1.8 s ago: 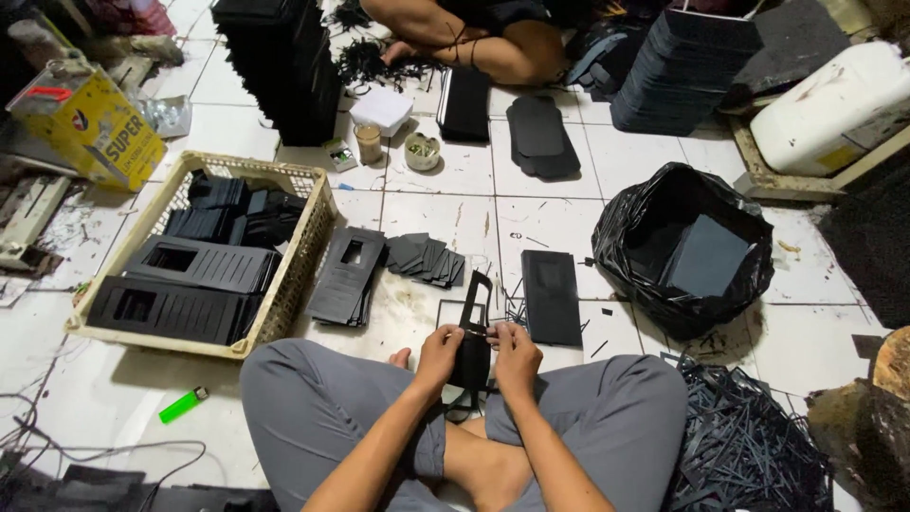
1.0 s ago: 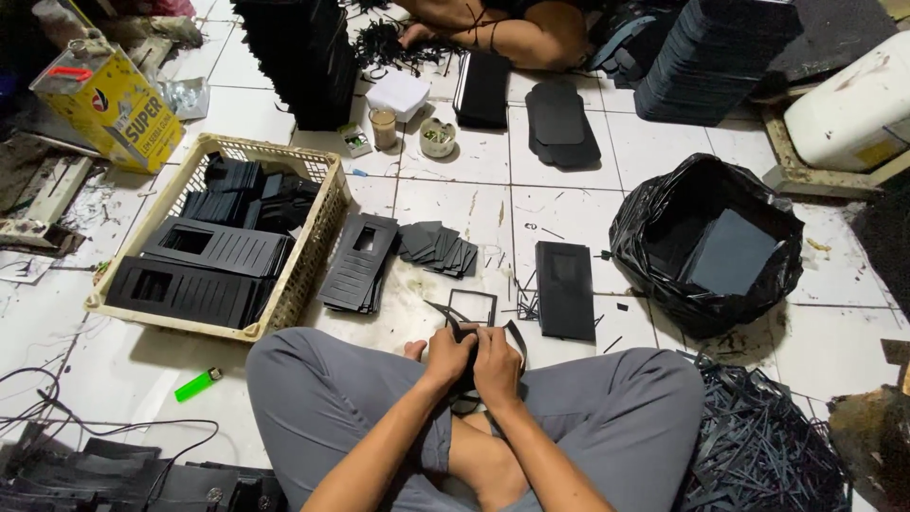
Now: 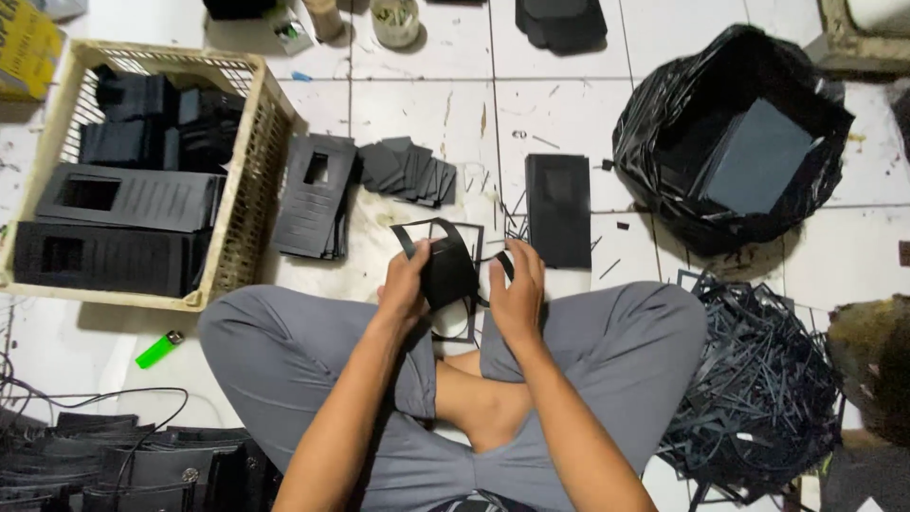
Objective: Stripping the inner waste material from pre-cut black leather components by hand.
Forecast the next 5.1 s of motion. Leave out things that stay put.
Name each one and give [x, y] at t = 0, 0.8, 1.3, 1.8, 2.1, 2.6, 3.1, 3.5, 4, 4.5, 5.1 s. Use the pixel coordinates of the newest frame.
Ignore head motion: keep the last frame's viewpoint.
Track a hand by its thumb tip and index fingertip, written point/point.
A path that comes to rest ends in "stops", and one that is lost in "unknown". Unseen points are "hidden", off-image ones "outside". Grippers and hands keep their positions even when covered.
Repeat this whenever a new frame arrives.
black slotted leather panel: [445, 266] [452, 247] [449, 248] [447, 252] [449, 250] [442, 255] [445, 258] [446, 262] [445, 262] [451, 261] [452, 258]
left hand: [425, 237]/[436, 239] [433, 239]/[446, 247] [436, 247]/[446, 255] [435, 250]/[445, 270] [451, 251]/[453, 256] [435, 241]/[439, 254] [460, 260]/[454, 265] [465, 268]/[458, 264] [454, 251]/[449, 261] stops
right hand: [495, 263]/[503, 242] [468, 252]/[488, 229] [463, 246]/[458, 240] [470, 245]/[469, 245] [468, 248]/[468, 244] [464, 257]/[471, 247] [461, 262]/[462, 260] [472, 266]/[469, 264] [470, 263]/[467, 259] [468, 264]/[469, 258] [471, 267]/[469, 267]

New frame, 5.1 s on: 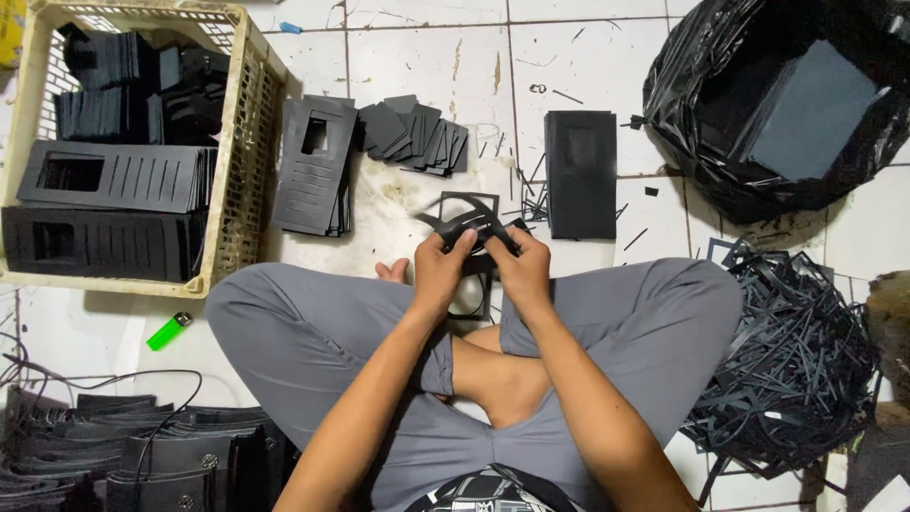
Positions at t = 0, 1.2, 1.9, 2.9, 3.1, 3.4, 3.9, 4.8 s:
left hand: [474, 234]/[473, 239] [465, 222]/[462, 226] [473, 232]/[471, 242] [449, 221]/[448, 236] [449, 219]/[444, 244] [446, 211]/[442, 238] [436, 217]/[444, 227] [445, 222]/[450, 238]
right hand: [491, 244]/[488, 243] [490, 244]/[486, 243] [488, 249]/[487, 250] [494, 241]/[489, 233] [498, 238]/[493, 230] [483, 245]/[508, 207] [482, 239]/[480, 241] [471, 249]/[470, 243]

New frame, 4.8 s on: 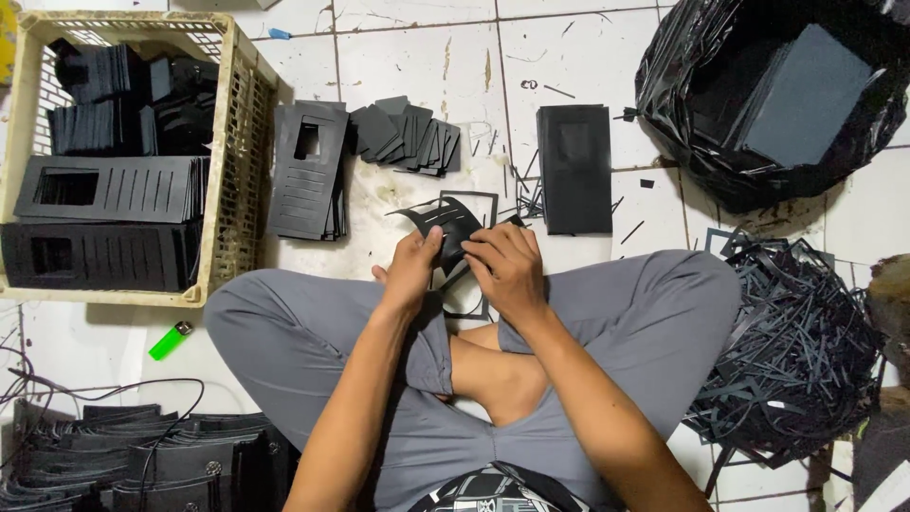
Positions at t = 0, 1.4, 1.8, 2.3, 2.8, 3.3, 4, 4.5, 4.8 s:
black slotted leather panel: [448, 230] [465, 244] [456, 236] [459, 224] [459, 228] [452, 223] [322, 140] [314, 168] [314, 168]
bunch of black leather scrap frames: [466, 282] [466, 282] [466, 282] [466, 282] [466, 282] [466, 282] [466, 282] [466, 282] [484, 242]
left hand: [440, 225]/[445, 241] [455, 227]/[464, 246] [445, 226]/[448, 233] [449, 233]/[459, 256] [453, 232]/[456, 251] [437, 230]/[445, 233] [300, 172]/[278, 131] [382, 212]/[375, 191] [462, 257]/[434, 227]
right hand: [464, 251]/[462, 246] [531, 222]/[527, 217] [469, 244]/[470, 226] [472, 238]/[471, 236] [462, 242]/[466, 226] [545, 211]/[533, 208] [504, 230]/[498, 217] [523, 245]/[521, 235] [491, 263]/[493, 235]

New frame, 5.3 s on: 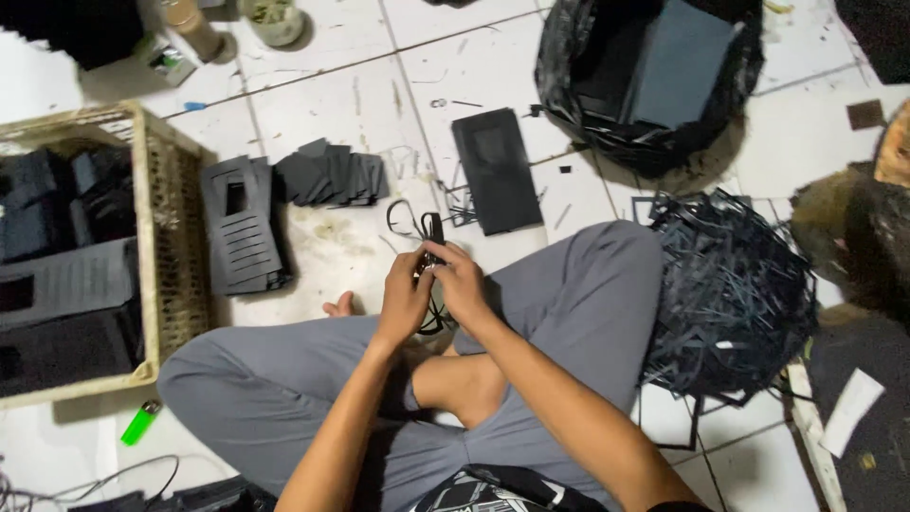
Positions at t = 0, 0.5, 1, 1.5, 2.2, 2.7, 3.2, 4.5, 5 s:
black slotted leather panel: [496, 171] [496, 171] [496, 171] [496, 171] [493, 170] [416, 246] [414, 263] [428, 281] [432, 281]
bunch of black leather scrap frames: [425, 253] [838, 386] hidden hidden hidden hidden hidden hidden hidden
left hand: [429, 271]/[426, 246] [714, 325]/[706, 266] [546, 336]/[532, 292] [483, 243]/[480, 247] [475, 221]/[478, 218] [363, 203]/[385, 198] [380, 235]/[399, 238] [404, 238]/[419, 252] [393, 233]/[404, 234]
right hand: [432, 270]/[421, 244] [884, 355]/[883, 328] [570, 296]/[586, 264] [534, 194]/[541, 181] [524, 185]/[526, 177] [457, 256]/[454, 256] [431, 229]/[434, 209] [441, 224]/[435, 212] [414, 243]/[427, 274]

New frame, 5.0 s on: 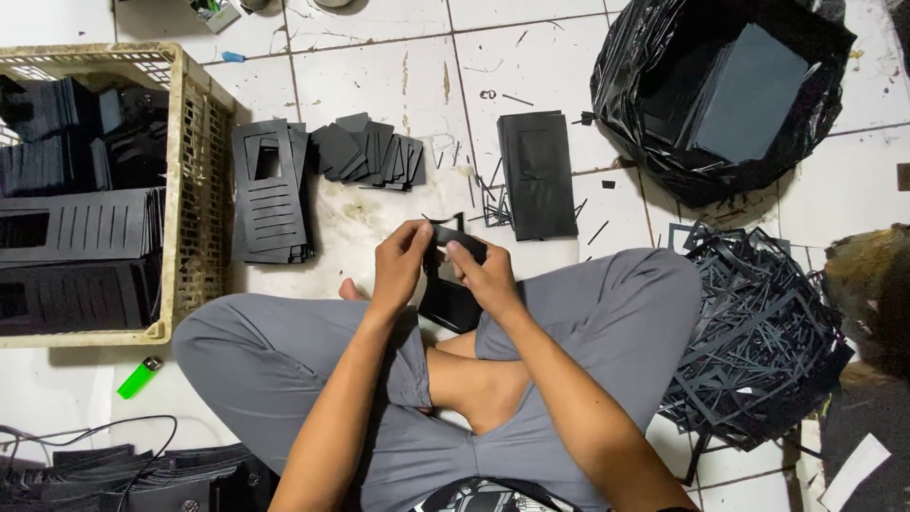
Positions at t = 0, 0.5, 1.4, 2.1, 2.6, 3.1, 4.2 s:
black slotted leather panel: [451, 277] [444, 282] [476, 256] [378, 233] [316, 224] [448, 260] [436, 237]
black leather border strip: hidden [481, 236] [437, 226] [478, 251] [468, 255] [468, 304] [468, 304]
left hand: [425, 227]/[434, 229] [422, 233]/[424, 236] [470, 266]/[464, 253] [367, 229]/[375, 237] [293, 229]/[304, 233] [449, 262]/[447, 253] [452, 252]/[449, 248]
right hand: [447, 241]/[455, 276] [438, 258]/[429, 244] [503, 214]/[496, 241] [462, 257]/[460, 270] [461, 299]/[473, 314] [463, 250]/[461, 240] [467, 251]/[466, 254]

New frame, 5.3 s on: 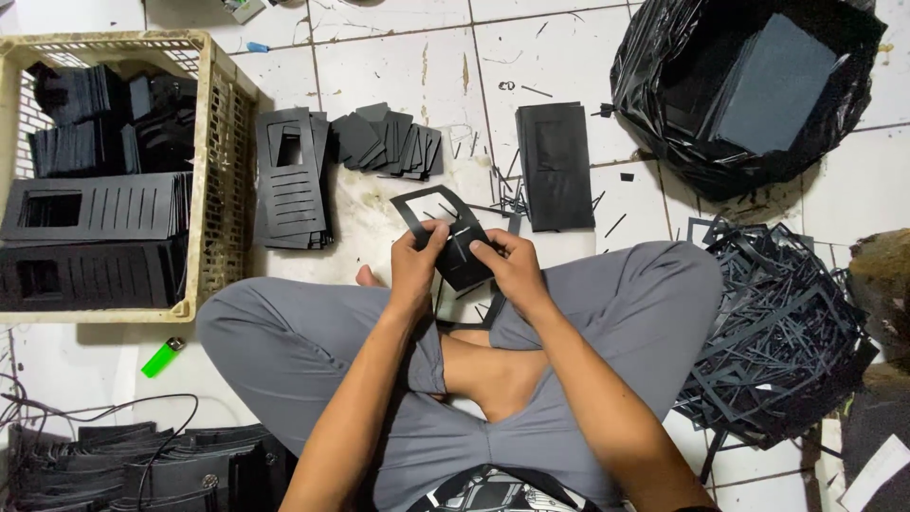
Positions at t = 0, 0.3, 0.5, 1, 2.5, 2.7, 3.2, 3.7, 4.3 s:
left hand: [448, 224]/[445, 223] [450, 225]/[449, 225] [453, 230]/[453, 224] [459, 238]/[461, 240] [476, 250]/[469, 243] [477, 254]/[472, 247] [470, 244]/[470, 239] [478, 249]/[477, 245] [464, 237]/[468, 239]
right hand: [475, 245]/[471, 245] [475, 244]/[472, 245] [478, 245]/[474, 246] [475, 250]/[475, 249] [480, 245]/[480, 245] [484, 247]/[483, 249] [487, 244]/[484, 245] [486, 251]/[486, 253] [507, 241]/[502, 256]

